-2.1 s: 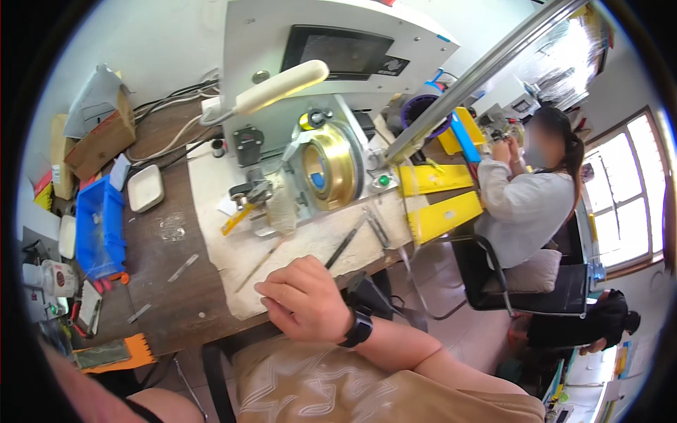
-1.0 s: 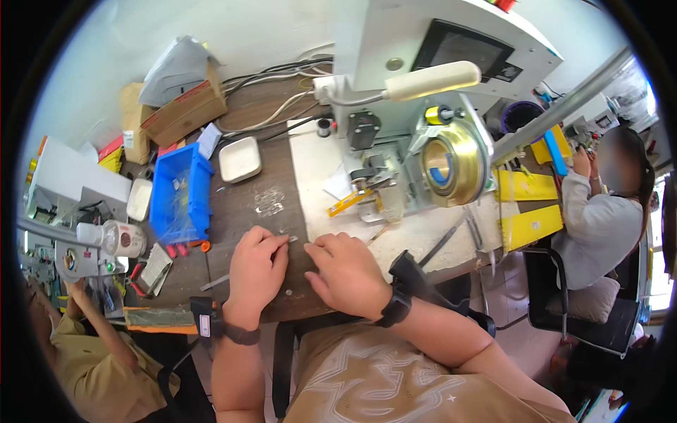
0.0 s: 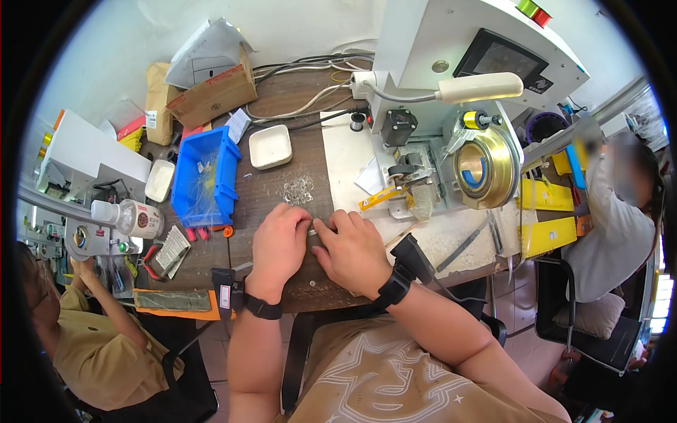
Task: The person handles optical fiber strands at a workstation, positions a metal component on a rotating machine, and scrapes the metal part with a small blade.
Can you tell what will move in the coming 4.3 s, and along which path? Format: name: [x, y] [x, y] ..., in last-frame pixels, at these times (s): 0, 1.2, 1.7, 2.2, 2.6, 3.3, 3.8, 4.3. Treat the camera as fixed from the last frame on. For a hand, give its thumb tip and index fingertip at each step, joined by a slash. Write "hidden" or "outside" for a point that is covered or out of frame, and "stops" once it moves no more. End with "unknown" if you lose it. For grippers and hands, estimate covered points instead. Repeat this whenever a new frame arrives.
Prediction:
tiny metal component: [312, 224] [441, 230] [435, 193] [429, 163] [422, 165] [418, 174] [413, 174] hidden
left hand: [306, 223]/[306, 221] [417, 225]/[415, 220] [421, 192]/[437, 180] [383, 152]/[381, 158] [361, 164]/[366, 175] [379, 213]/[370, 192] [379, 226]/[373, 197] [479, 311]/[483, 299]
right hand: [320, 249]/[319, 223] [451, 225]/[444, 227] [463, 216]/[461, 214] [434, 167]/[425, 172] [426, 167]/[418, 173] [430, 170]/[420, 172] [425, 169]/[417, 175] [559, 252]/[551, 251]

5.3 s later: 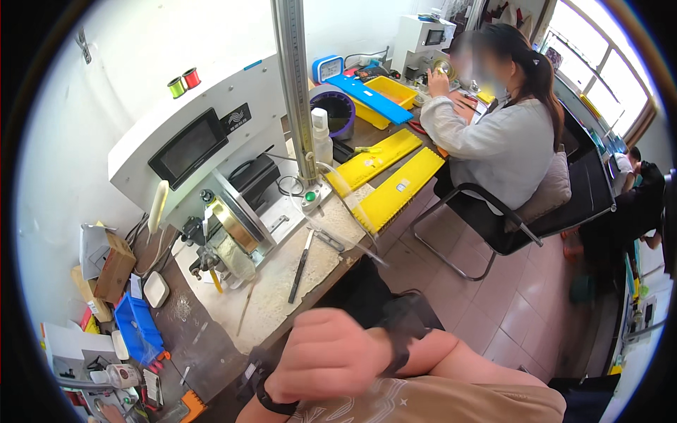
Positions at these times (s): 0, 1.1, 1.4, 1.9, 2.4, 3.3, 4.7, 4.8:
thin clear fiber strand: hidden [328, 186] [312, 212] hidden hidden [231, 232] hidden hidden
left hand: [339, 333]/[342, 315] [281, 300]/[285, 290] [317, 289]/[315, 273] [281, 313]/[285, 317] [257, 304]/[258, 292] [232, 233]/[239, 232] [180, 296]/[184, 306] [179, 294]/[183, 304]
right hand: [289, 390]/[281, 377] [337, 195]/[326, 206] [320, 206]/[312, 216] [296, 264]/[291, 241] [299, 258]/[301, 255] [244, 223]/[241, 222] [258, 289]/[245, 279] [259, 288]/[246, 277]

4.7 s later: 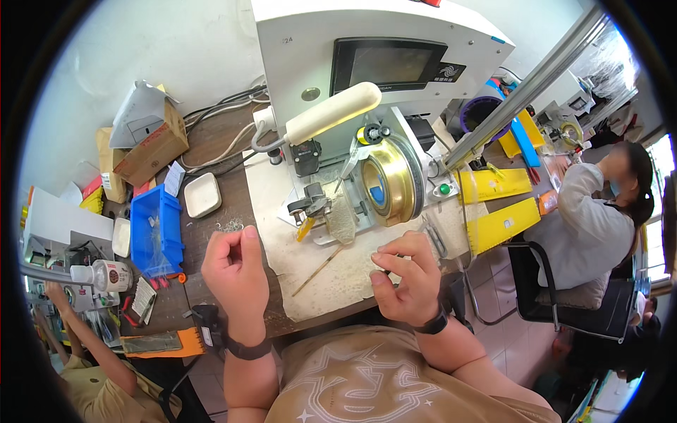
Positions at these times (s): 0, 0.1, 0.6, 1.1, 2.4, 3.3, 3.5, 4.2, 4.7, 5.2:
thin clear fiber strand: hidden hidden hidden hidden [336, 208] [330, 195] [326, 185] [327, 196] [333, 218] [331, 234]
left hand: [250, 230]/[248, 243] [250, 226]/[248, 239] [263, 218]/[260, 227] [281, 216]/[276, 213] [336, 213]/[323, 216] [301, 189]/[297, 185] [315, 189]/[315, 183] [318, 188]/[315, 188] [331, 230]/[329, 227] [323, 228]/[323, 226]
right hand: [376, 271]/[375, 258] [376, 270]/[376, 256] [373, 311]/[367, 291] [365, 377]/[335, 355] [343, 204]/[331, 212] [338, 198]/[333, 203] [333, 188]/[325, 193] [341, 196]/[332, 197] [341, 210]/[337, 215] [337, 269]/[336, 261]

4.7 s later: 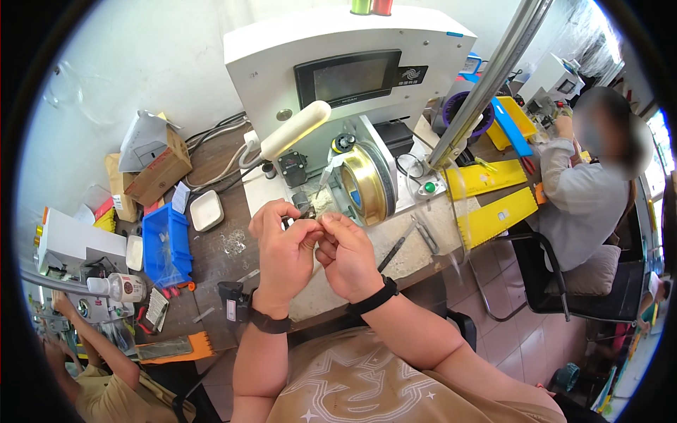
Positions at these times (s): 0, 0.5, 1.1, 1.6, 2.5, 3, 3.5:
thin wooden swab stick: [315, 272] [315, 272] [315, 272] [315, 272] [315, 272] [307, 284] [354, 243]
thin clear fiber strand: [319, 222] [319, 237] [302, 213] [300, 208] [307, 223] [316, 227] [314, 228]
left hand: [318, 233]/[316, 230] [312, 233]/[312, 230] [299, 213]/[299, 215] [297, 207]/[297, 209] [305, 228]/[300, 226] stops
right hand: [326, 214]/[323, 219] [329, 270]/[329, 262] [300, 317]/[293, 301] [297, 323]/[298, 316] [338, 273]/[335, 269] [338, 282]/[335, 277] [357, 246]/[354, 236]

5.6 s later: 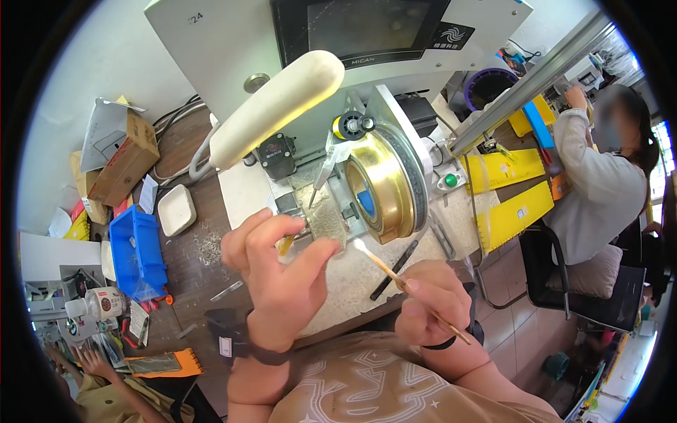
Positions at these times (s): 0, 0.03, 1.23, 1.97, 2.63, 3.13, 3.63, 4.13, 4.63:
thin wooden swab stick: [410, 292] [410, 292] [385, 295] [339, 286] stops
metal thread snips: [442, 239] [442, 239] [442, 239] [442, 239] [442, 239] [439, 225] [483, 221] [465, 268] [464, 252]
left hand: [328, 247]/[324, 246] [322, 250]/[320, 249] [290, 244]/[295, 245] [292, 233]/[287, 236] [291, 234]/[288, 235] [291, 236]/[289, 237] [291, 235]/[288, 237] [290, 240]/[288, 241] [291, 245]/[296, 245]
right hand: [407, 294]/[411, 280] [405, 295]/[408, 281] [369, 287]/[366, 273] [429, 239]/[425, 215] [453, 227]/[449, 210] [438, 237]/[446, 236] [482, 232]/[480, 233] [474, 267]/[465, 267] [468, 251]/[458, 251]

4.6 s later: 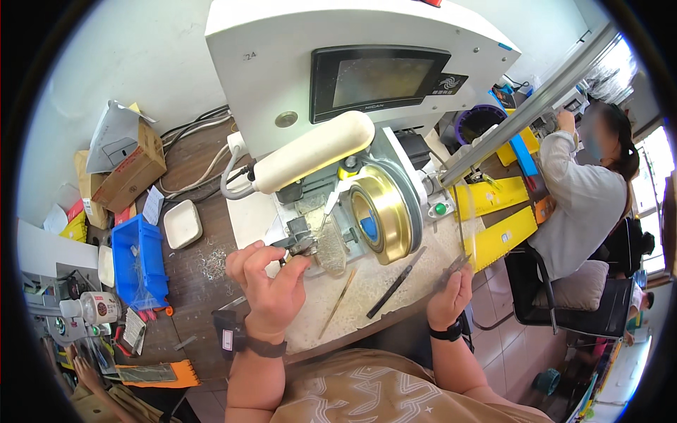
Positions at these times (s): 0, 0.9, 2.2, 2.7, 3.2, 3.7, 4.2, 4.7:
metal thread snips: [452, 272] [451, 273] [453, 274] [457, 273] [458, 276] [460, 275] [457, 278] [470, 305]
left hand: [296, 264]/[302, 263] [267, 245]/[264, 245] [295, 344]/[291, 343] [290, 338]/[287, 337] [289, 336]/[285, 338] [287, 335]/[285, 338] [289, 333]/[287, 338] [185, 343]/[194, 343]
right hand: [455, 272]/[446, 272] [450, 271]/[443, 273] [451, 268]/[442, 271] [454, 270]/[444, 273] [455, 270]/[445, 273] [455, 266]/[445, 271] [457, 263]/[446, 268] [473, 291]/[463, 292]

